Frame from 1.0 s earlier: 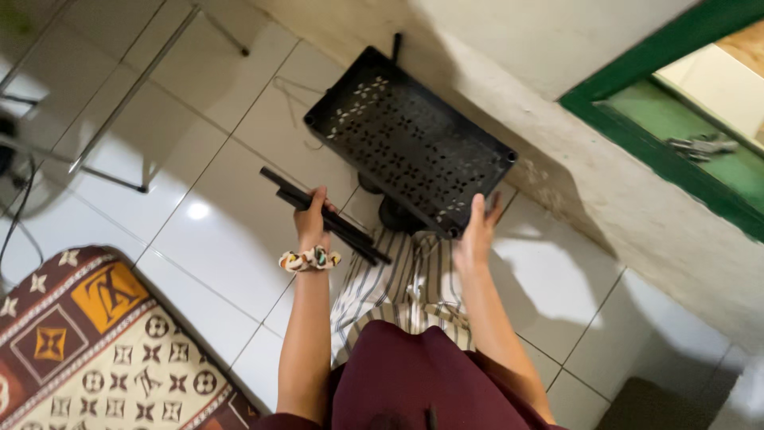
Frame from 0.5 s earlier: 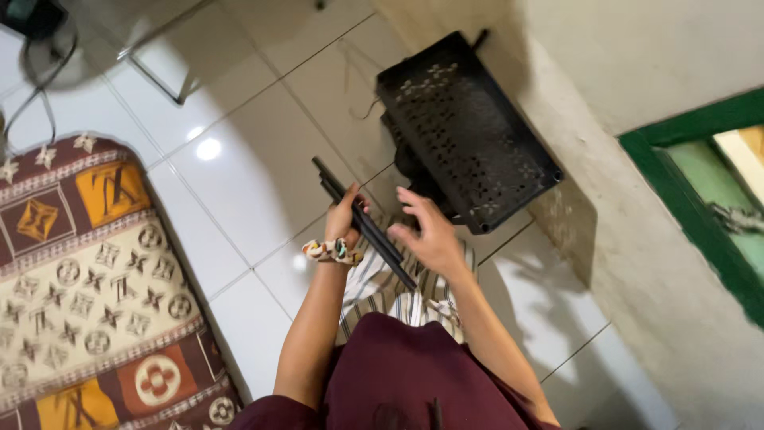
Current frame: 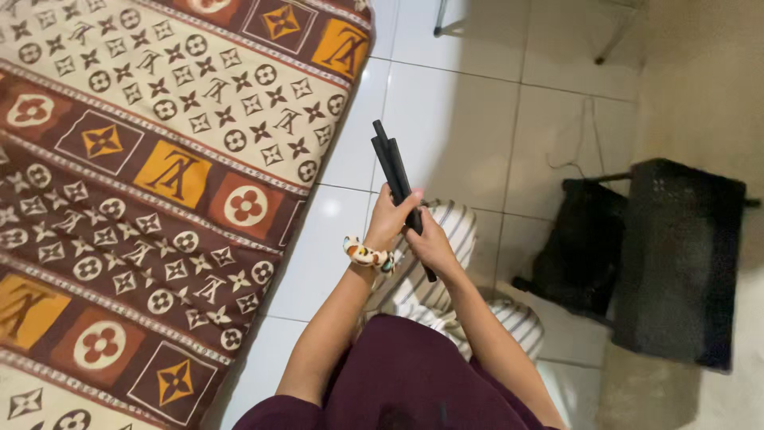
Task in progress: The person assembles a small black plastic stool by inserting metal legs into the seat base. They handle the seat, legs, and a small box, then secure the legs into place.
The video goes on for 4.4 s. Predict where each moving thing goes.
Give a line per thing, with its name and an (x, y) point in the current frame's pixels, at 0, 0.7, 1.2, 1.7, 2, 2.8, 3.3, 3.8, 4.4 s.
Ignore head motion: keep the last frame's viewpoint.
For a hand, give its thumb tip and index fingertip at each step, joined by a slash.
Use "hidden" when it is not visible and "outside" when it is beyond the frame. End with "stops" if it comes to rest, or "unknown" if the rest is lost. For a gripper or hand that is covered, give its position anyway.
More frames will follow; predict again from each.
bunch of black rods: (400, 191) (229, 210) (212, 219) stops
black perforated plastic tray: (683, 263) (683, 263) (683, 263) (683, 263) (683, 263) (552, 282) (535, 278) (526, 283) (528, 302)
left hand: (418, 196)/(408, 192) (237, 216)/(235, 218) (242, 210)/(221, 224) (376, 195)/(359, 168) (484, 299)/(478, 273) (528, 394)/(582, 416) outside outside/(542, 426) outside/(545, 428)
right hand: (403, 226)/(410, 211) (245, 236)/(246, 210) (271, 215)/(277, 184) (419, 214)/(435, 196) (472, 324)/(476, 310) (524, 401)/(540, 416) (528, 390)/(529, 389) (524, 395)/(533, 393) (530, 401)/(537, 403)

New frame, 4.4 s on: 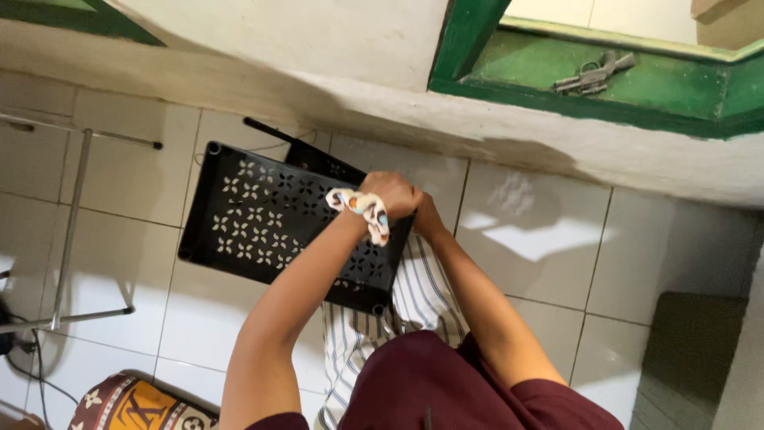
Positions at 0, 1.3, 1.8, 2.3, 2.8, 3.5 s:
black perforated plastic tray: (296, 227) (285, 261) (214, 413) outside outside outside
left hand: (414, 188)/(401, 198) (399, 188)/(387, 200) (252, 268)/(264, 277) outside outside outside
right hand: (397, 206)/(400, 195) (415, 215)/(420, 187) (293, 341)/(280, 296) outside/(129, 427) outside outside

